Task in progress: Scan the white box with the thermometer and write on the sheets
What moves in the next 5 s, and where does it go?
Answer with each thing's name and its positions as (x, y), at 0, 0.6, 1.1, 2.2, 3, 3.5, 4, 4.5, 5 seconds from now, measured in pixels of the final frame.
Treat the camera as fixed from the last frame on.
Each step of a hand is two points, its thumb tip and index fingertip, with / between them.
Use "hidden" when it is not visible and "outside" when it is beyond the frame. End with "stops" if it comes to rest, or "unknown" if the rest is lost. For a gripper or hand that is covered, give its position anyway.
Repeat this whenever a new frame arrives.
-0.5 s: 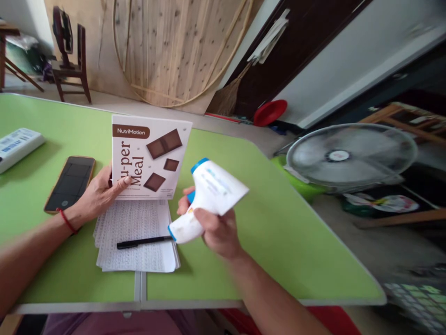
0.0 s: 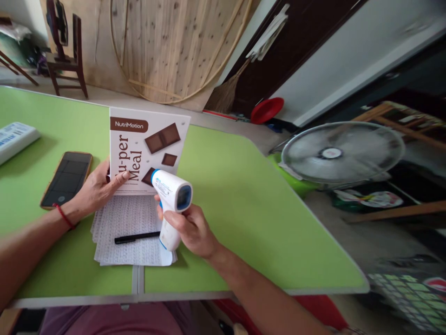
white and blue infrared thermometer: (171, 205) (161, 205) (161, 206) (161, 209) (191, 192) (195, 188) stops
white NutriMotion Super Meal box: (146, 153) (145, 152) (146, 152) (145, 155) (152, 144) (145, 145) stops
black pen: (142, 236) (142, 236) (142, 236) (142, 236) (142, 236) (147, 236) (218, 200) (202, 202) (196, 203)
left hand: (131, 174)/(131, 165) (131, 174)/(131, 170) (131, 173)/(131, 171) (132, 173)/(131, 167) (134, 170)/(129, 152) (133, 188)/(121, 178) (149, 263)/(162, 218) (152, 258)/(163, 218) (150, 256)/(163, 219)
right hand: (162, 214)/(156, 211) (153, 221)/(152, 214) (153, 219)/(153, 215) (154, 221)/(156, 218) (188, 201)/(183, 186) (174, 237)/(173, 241) (182, 197)/(184, 197) (171, 196)/(174, 200) (167, 198)/(170, 200)

